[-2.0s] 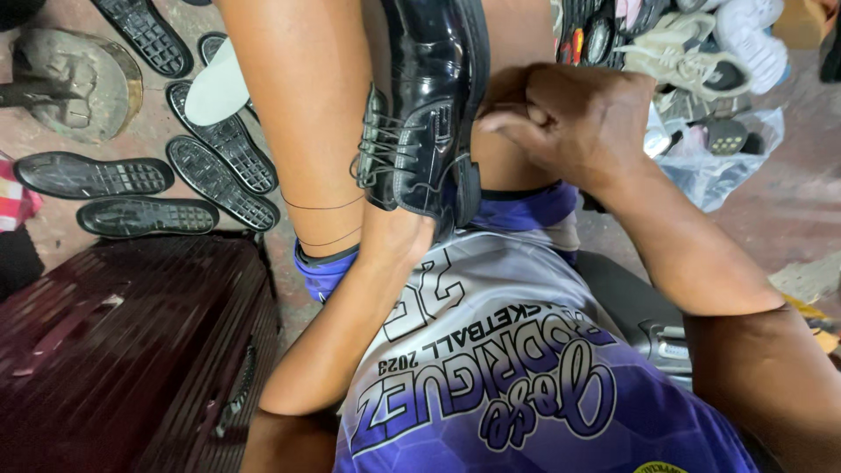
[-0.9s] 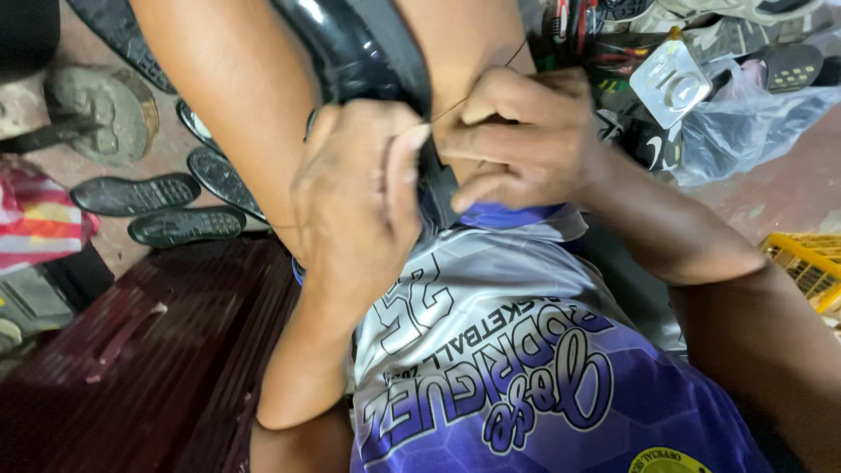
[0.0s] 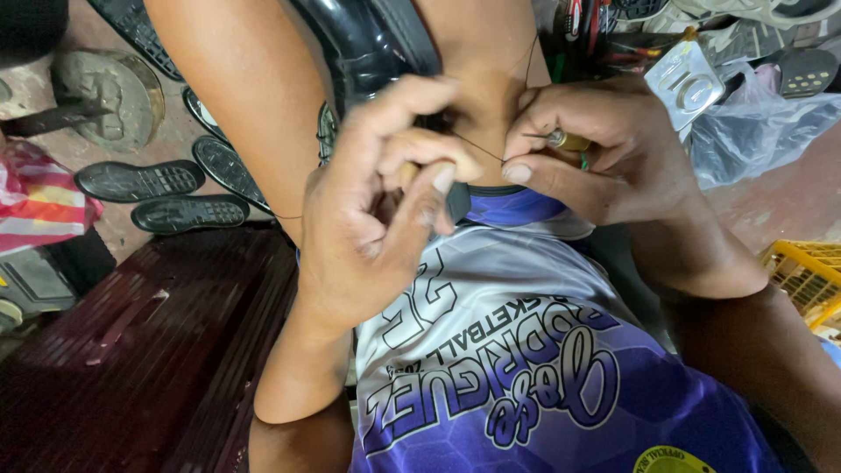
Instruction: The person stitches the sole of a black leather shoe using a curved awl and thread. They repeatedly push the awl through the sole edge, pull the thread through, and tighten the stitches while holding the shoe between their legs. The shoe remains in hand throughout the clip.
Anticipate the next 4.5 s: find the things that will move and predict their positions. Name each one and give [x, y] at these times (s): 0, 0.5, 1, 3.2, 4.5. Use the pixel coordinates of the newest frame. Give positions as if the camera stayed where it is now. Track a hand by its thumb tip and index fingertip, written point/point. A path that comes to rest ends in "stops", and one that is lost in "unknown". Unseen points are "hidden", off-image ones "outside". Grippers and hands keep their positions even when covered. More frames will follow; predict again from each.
black leather shoe: [384, 72] [384, 72] [384, 72] [367, 75] [396, 127]
brass-handled stitching awl: [565, 139] [551, 126] [539, 115] hidden hidden
black stitching thread: [480, 148] [473, 78] [464, 123] [461, 154] [345, 229]
left hand: [439, 158]/[433, 83] [347, 151]/[339, 133] [378, 153]/[375, 134] [475, 171]/[388, 25] [298, 253]/[286, 297]
right hand: [508, 167]/[524, 162] [537, 73]/[560, 53] [485, 140]/[499, 136] [667, 41]/outside [416, 143]/[462, 60]

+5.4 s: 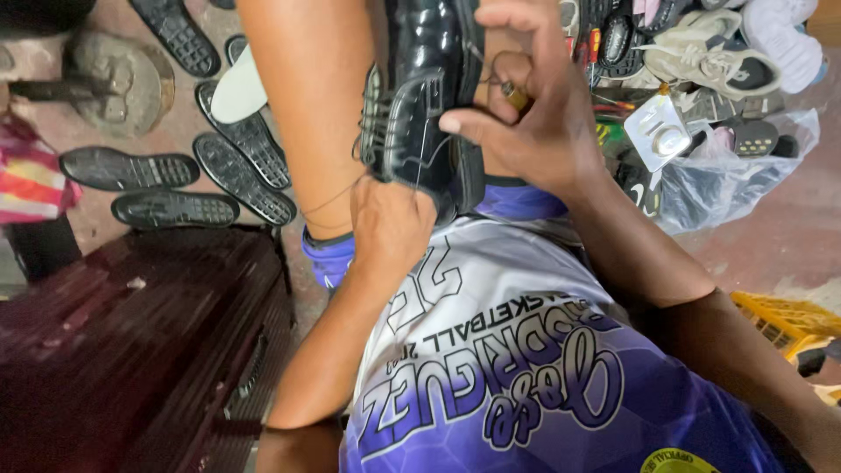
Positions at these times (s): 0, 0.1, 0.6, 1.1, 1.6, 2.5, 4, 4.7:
black leather shoe: [427, 92] [429, 102] [406, 111] [420, 105] [421, 90] [420, 53] [426, 77] [424, 94]
brass-handled stitching awl: [513, 95] [519, 103] [490, 107] hidden hidden hidden [483, 66] [482, 82]
black stitching thread: [331, 201] [333, 205] [319, 213] [326, 194] [316, 181] stops
left hand: [420, 181]/[419, 181] [418, 171]/[415, 160] [400, 168]/[402, 153] [420, 178]/[419, 153] [423, 160]/[425, 149] [475, 157]/[447, 102] [467, 142]/[462, 121] [437, 150]/[440, 119]
right hand: [450, 124]/[495, 31] [455, 138]/[507, 25] [443, 154]/[488, 73] [524, 81]/[534, 87] [428, 53]/[462, 72] outside/[512, 32] [514, 131]/[492, 60] [519, 99]/[488, 67]

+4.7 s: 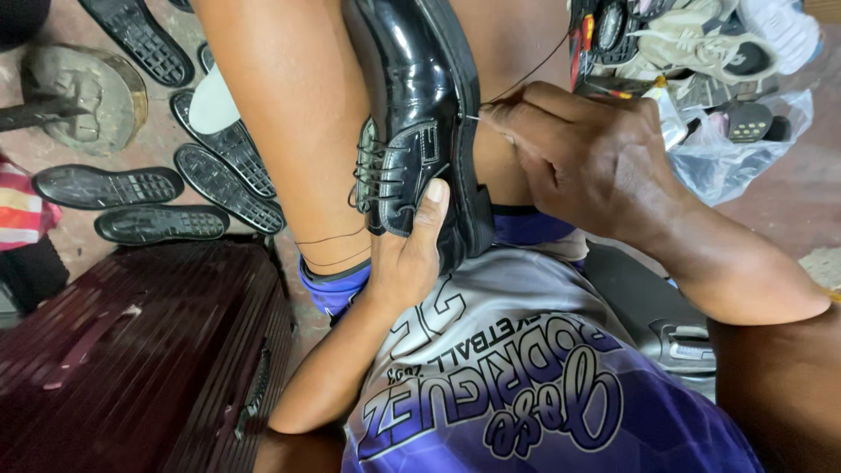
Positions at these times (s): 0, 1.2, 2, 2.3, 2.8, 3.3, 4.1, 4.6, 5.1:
black leather shoe: [420, 125] [399, 129] [437, 140] [437, 139] [433, 140] [411, 131] [410, 140] stops
brass-handled stitching awl: [484, 121] [448, 113] [535, 133] [534, 126] [540, 136] [472, 125] [471, 134] [464, 142] [469, 132]
black stitching thread: [331, 236] [331, 236] [331, 236] [340, 229] [345, 236] [328, 246] [323, 250] stops
left hand: [439, 188]/[439, 150] [413, 180]/[409, 146] [208, 256]/[216, 257] [353, 228]/[331, 225] [373, 252]/[390, 253] [402, 176]/[404, 164] [398, 160]/[408, 145] [399, 193]/[404, 175] [419, 186]/[418, 164]
right hand: [522, 137]/[490, 107] [460, 114]/[473, 110] [502, 126]/[509, 124] [505, 121]/[510, 119] [504, 127]/[509, 123] [474, 138]/[486, 127] [470, 146]/[475, 129] [479, 150]/[480, 147] [469, 144]/[505, 131]

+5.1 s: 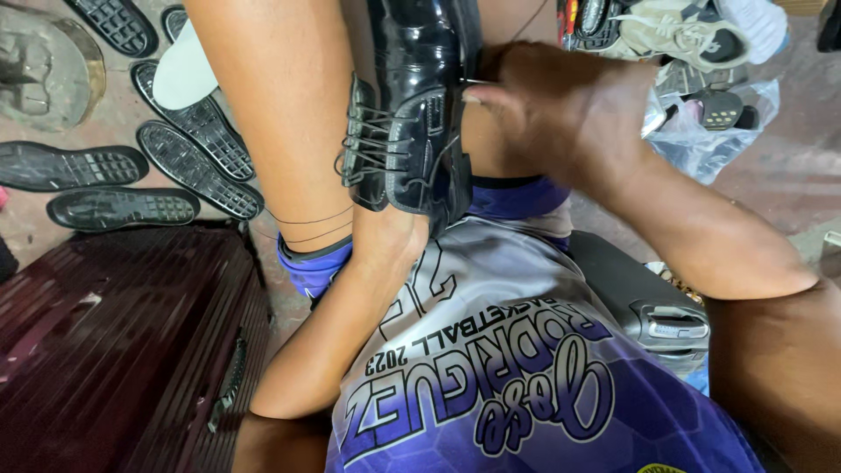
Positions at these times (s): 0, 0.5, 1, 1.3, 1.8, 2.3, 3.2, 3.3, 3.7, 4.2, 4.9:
black leather shoe: [411, 99] [458, 18] [458, 18] [458, 18] [428, 18] [416, 39] [391, 76] [385, 79] [385, 62] [405, 86] [396, 115]
brass-handled stitching awl: [476, 83] hidden hidden hidden [525, 103] hidden hidden hidden [478, 64] [479, 85] [470, 104]
black stitching thread: [313, 218] [512, 66] [557, 25] [564, 19] [515, 87] [546, 109] [285, 270] [263, 288] [297, 237] [320, 201] [294, 241]
left hand: [415, 151]/[414, 128] [365, 234]/[380, 216] [518, 95]/[530, 64] [473, 68]/[478, 36] [506, 126]/outside [506, 135]/outside [289, 222]/[301, 232] [234, 227]/[273, 222] [298, 208]/[296, 197] [258, 250]/[258, 284] [321, 241]/[322, 231]
right hand: [475, 95]/[514, 82] [574, 86]/[622, 96] [516, 120]/[554, 100] [490, 111]/[518, 64] [497, 119]/[509, 106] unknown

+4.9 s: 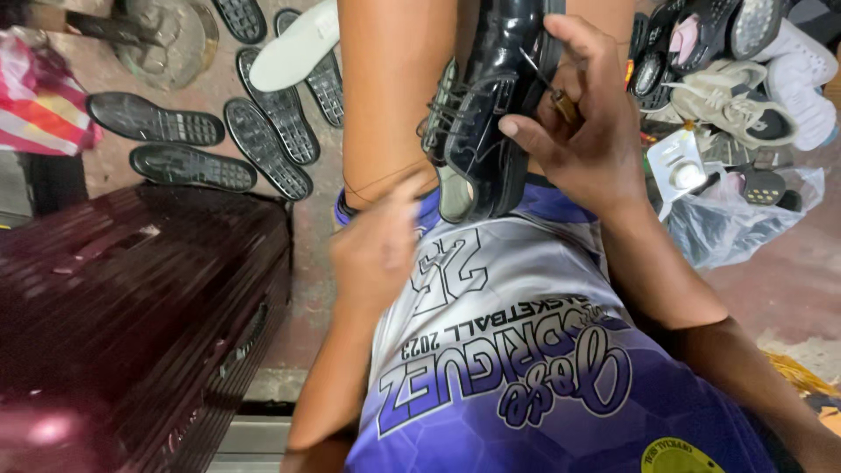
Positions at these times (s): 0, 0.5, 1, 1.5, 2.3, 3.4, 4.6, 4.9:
black leather shoe: [489, 102] [502, 92] [502, 97] [490, 105] [486, 106] [478, 95] outside [486, 32]
brass-handled stitching awl: [561, 101] [570, 92] [560, 72] [554, 86] [551, 79] [571, 104] hidden hidden
black stitching thread: [388, 180] [414, 167] [405, 186] [360, 167] [388, 188] [366, 196] [368, 184] [368, 184]
left hand: [393, 205]/[396, 197] [414, 172]/[404, 190] [399, 182]/[400, 190] [402, 181]/[372, 219] [414, 207]/[412, 190] [467, 149]/[472, 132] [478, 75]/[481, 23] [474, 114]/[482, 81]
right hand: [504, 122]/[560, 39] [517, 113]/[579, 43] [514, 112]/[575, 43] [492, 109]/[555, 38] [499, 111]/[548, 43] [529, 114]/[563, 79] outside outside/[542, 9]

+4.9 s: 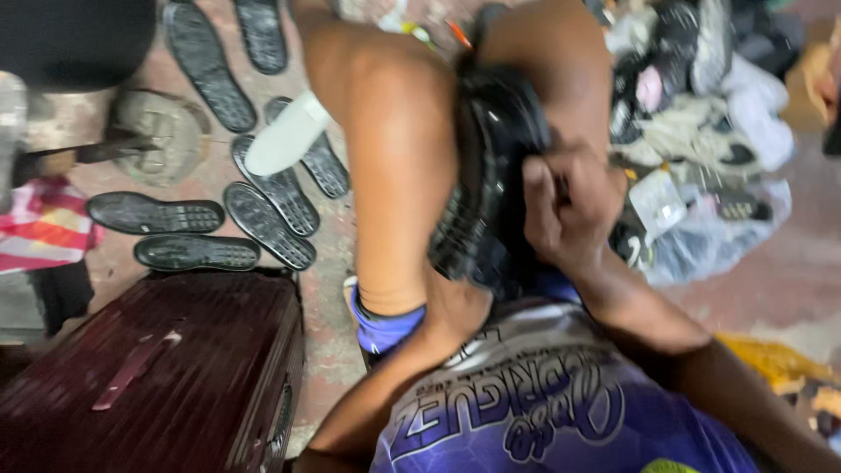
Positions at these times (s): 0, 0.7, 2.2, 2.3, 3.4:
black leather shoe: [493, 184] [503, 199] [604, 247] [606, 259] [585, 216]
brass-handled stitching awl: hidden [651, 169] [736, 197] [713, 225] hidden
left hand: [490, 251]/[494, 225] [505, 310]/[518, 260] [585, 314]/[580, 245] [585, 328]/[578, 247] [336, 47]/[332, 41]
right hand: [532, 159]/[543, 179] [685, 145]/[653, 160] outside/[731, 130] outside/[769, 131] [696, 114]/[507, 120]

